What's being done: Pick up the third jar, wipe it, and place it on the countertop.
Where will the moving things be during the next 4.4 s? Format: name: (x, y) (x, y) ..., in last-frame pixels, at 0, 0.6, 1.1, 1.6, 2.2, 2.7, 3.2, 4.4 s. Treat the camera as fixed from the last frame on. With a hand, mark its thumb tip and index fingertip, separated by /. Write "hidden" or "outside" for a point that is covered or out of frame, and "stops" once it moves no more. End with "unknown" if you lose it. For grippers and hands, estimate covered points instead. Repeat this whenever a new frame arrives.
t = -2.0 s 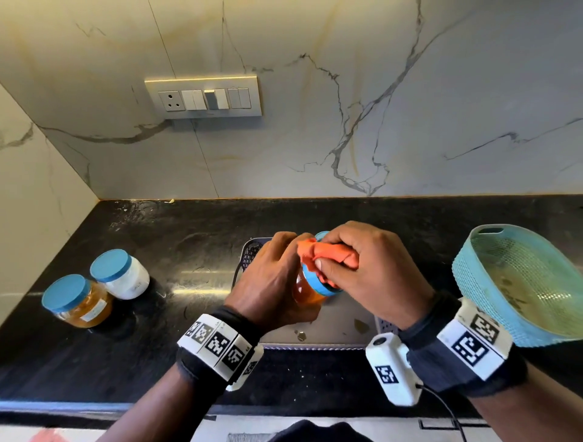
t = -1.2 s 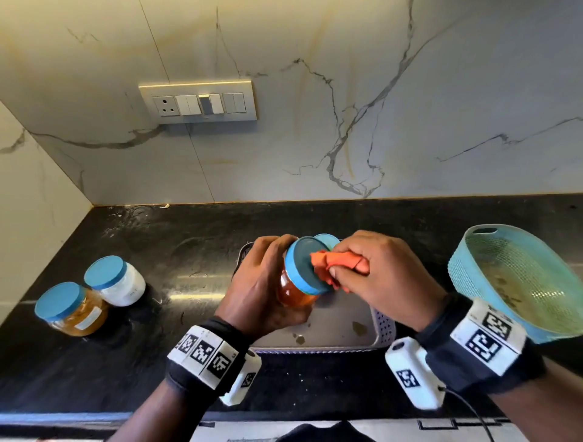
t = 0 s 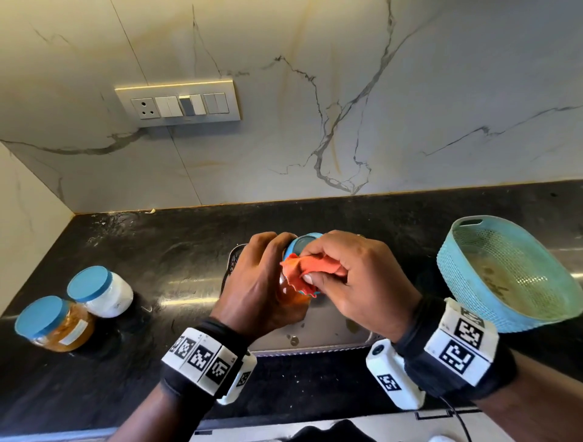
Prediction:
blue-lidded jar of red chilli powder: (297, 272) (299, 269) (295, 259) (289, 266) (288, 252) (275, 254) (283, 261) (289, 275)
orange cloth: (308, 271) (325, 236) (336, 235) (293, 254) (294, 252) (331, 236) (296, 215) (283, 240)
left hand: (310, 304)/(292, 237) (308, 301)/(290, 236) (306, 290)/(284, 229) (306, 289)/(285, 230) (307, 281)/(284, 221) (288, 260)/(273, 226) (286, 257)/(281, 232) (315, 285)/(290, 243)
right hand: (304, 275)/(303, 256) (317, 234)/(337, 233) (332, 238)/(335, 230) (294, 257)/(287, 246) (298, 256)/(293, 245) (332, 234)/(335, 221) (304, 217)/(295, 198) (293, 242)/(287, 238)

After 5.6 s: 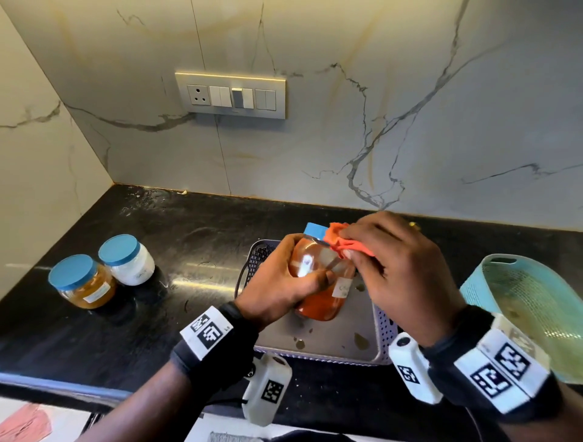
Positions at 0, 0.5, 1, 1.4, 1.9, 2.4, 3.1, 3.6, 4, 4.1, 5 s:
blue-lidded jar of red chilli powder: (322, 273) (299, 256) (294, 250) (295, 246) (299, 243) (296, 240) (305, 252) (293, 254) (297, 252) (295, 250) (302, 249)
orange cloth: (344, 241) (313, 225) (285, 227) (328, 222) (313, 214) (281, 241) (318, 223) (296, 225) (310, 227) (302, 234) (321, 230)
left hand: (332, 276)/(317, 242) (304, 250)/(296, 228) (312, 253)/(292, 214) (290, 238)/(293, 220) (250, 201)/(319, 208) (293, 218)/(319, 241) (301, 226)/(324, 225) (319, 273)/(301, 230) (289, 229)/(312, 227) (282, 220)/(312, 228) (279, 216)/(321, 226)
right hand: (355, 248)/(346, 232) (327, 241)/(312, 228) (306, 244)/(288, 236) (328, 236)/(328, 207) (327, 229)/(312, 211) (286, 269)/(277, 277) (332, 238)/(319, 220) (308, 245)/(290, 231) (322, 244)/(310, 228) (318, 250)/(302, 239) (341, 237)/(326, 226)

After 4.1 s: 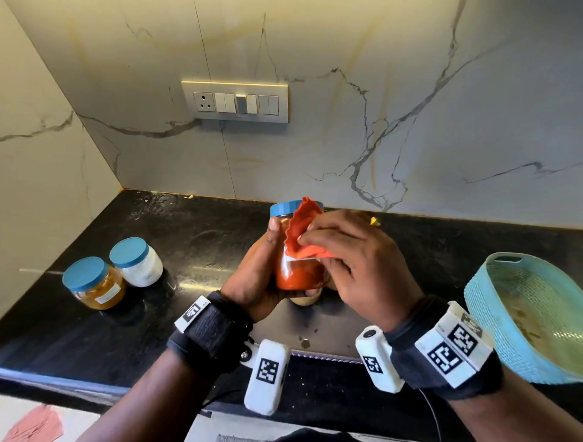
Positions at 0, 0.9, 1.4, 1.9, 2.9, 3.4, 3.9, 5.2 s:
blue-lidded jar of red chilli powder: (298, 248) (305, 246) (298, 241) (279, 238) (279, 225) (281, 219) (291, 222) (294, 228)
orange cloth: (304, 232) (323, 228) (324, 220) (310, 220) (280, 261) (308, 242) (326, 222) (308, 244)
left hand: (284, 218)/(315, 227) (282, 215)/(323, 225) (272, 211)/(315, 215) (248, 214)/(299, 222) (272, 202)/(291, 206) (271, 197)/(298, 199) (281, 199)/(308, 204) (288, 205)/(305, 211)
right hand: (320, 247)/(304, 237) (342, 234)/(327, 224) (336, 229)/(328, 215) (318, 228)/(311, 216) (309, 257)/(288, 254) (320, 253)/(309, 240) (332, 234)/(324, 221) (334, 241)/(313, 238)

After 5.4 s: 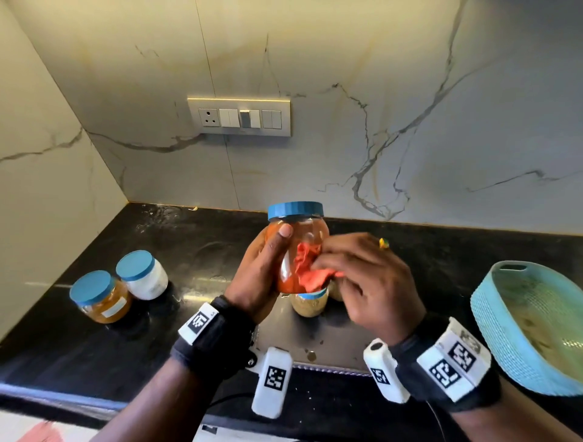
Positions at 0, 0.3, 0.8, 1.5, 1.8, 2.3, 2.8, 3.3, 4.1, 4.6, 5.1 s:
blue-lidded jar of red chilli powder: (298, 247) (297, 245) (303, 249) (309, 257) (302, 249) (296, 239) (298, 232) (307, 241) (299, 242) (291, 246) (306, 263)
orange cloth: (312, 269) (325, 246) (300, 283) (322, 237) (309, 275) (312, 266) (315, 237) (320, 227) (317, 257) (314, 281) (321, 266)
left hand: (297, 225)/(305, 224) (289, 219)/(303, 222) (299, 239)/(303, 231) (308, 238)/(308, 230) (295, 228)/(302, 227) (283, 214)/(308, 218) (272, 209)/(304, 215) (295, 219)/(304, 216) (284, 215)/(299, 218) (266, 225)/(306, 227) (317, 237)/(310, 230)
right hand: (338, 261)/(317, 261) (336, 256)/(323, 245) (322, 277)/(307, 274) (346, 235)/(327, 230) (335, 262)/(314, 266) (338, 250)/(318, 259) (330, 248)/(320, 230) (340, 224)/(325, 211) (336, 253)/(324, 246) (324, 278)/(311, 276) (341, 257)/(328, 250)

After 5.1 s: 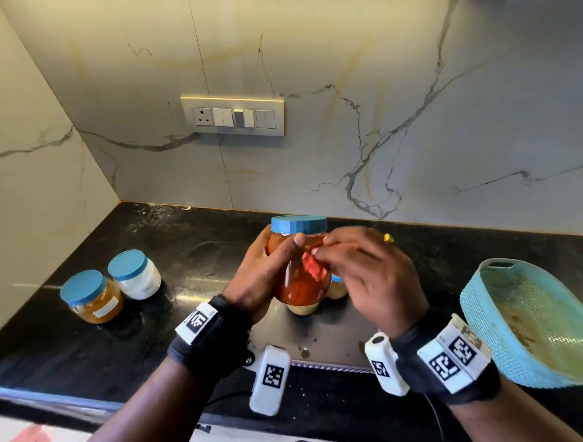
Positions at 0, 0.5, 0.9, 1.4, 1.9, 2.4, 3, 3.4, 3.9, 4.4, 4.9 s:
blue-lidded jar of red chilli powder: (300, 261) (295, 251) (283, 243) (276, 241) (279, 233) (287, 239) (268, 261) (233, 278) (172, 271) (171, 261) (177, 262)
orange cloth: (314, 263) (315, 262) (307, 297) (294, 282) (280, 264) (324, 251) (307, 243) (282, 278) (271, 303) (279, 304) (300, 289)
left hand: (310, 234)/(303, 228) (296, 221)/(294, 217) (275, 212)/(294, 215) (266, 208)/(296, 213) (275, 208)/(283, 212) (264, 210)/(292, 214) (275, 237)/(270, 217) (234, 250)/(237, 230) (187, 271)/(175, 240) (181, 263)/(165, 242) (199, 249)/(184, 217)
right hand: (333, 254)/(321, 247) (328, 257)/(316, 253) (316, 294)/(306, 290) (309, 279)/(296, 273) (293, 259)/(279, 253) (328, 249)/(319, 235) (307, 240)/(294, 227) (276, 264)/(266, 262) (267, 297)/(258, 289) (276, 299)/(269, 293) (298, 283)/(291, 276)

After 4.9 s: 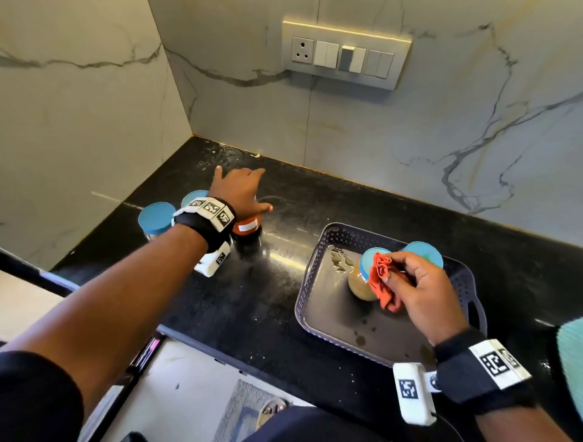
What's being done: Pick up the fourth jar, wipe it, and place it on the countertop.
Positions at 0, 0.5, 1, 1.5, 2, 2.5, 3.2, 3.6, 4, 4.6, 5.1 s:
orange cloth: (385, 282) (464, 302) (500, 323) (494, 326) (488, 334) (504, 327) (462, 275) (433, 304) (429, 295) (426, 291) (419, 284)
blue-lidded jar of yellowish-beige powder: (368, 274) (368, 274) (368, 274) (368, 274) (378, 274) (383, 253) (416, 284) (412, 279) (410, 275) (405, 252) (405, 260)
left hand: (273, 206)/(262, 167) (377, 290)/(359, 239) (387, 292)/(360, 249) (343, 280)/(341, 254) (393, 292)/(360, 249) (396, 263)/(367, 227) (442, 319)/(422, 249) (430, 318)/(419, 248) (432, 320)/(422, 249) (428, 292)/(406, 221) (427, 299)/(412, 231)
right hand: (383, 273)/(379, 265) (468, 292)/(464, 286) (506, 314)/(500, 310) (498, 317)/(494, 312) (493, 324)/(487, 319) (510, 321)/(504, 313) (476, 278)/(464, 258) (450, 312)/(433, 299) (438, 298)/(427, 284) (437, 294)/(425, 284) (436, 289)/(419, 275)

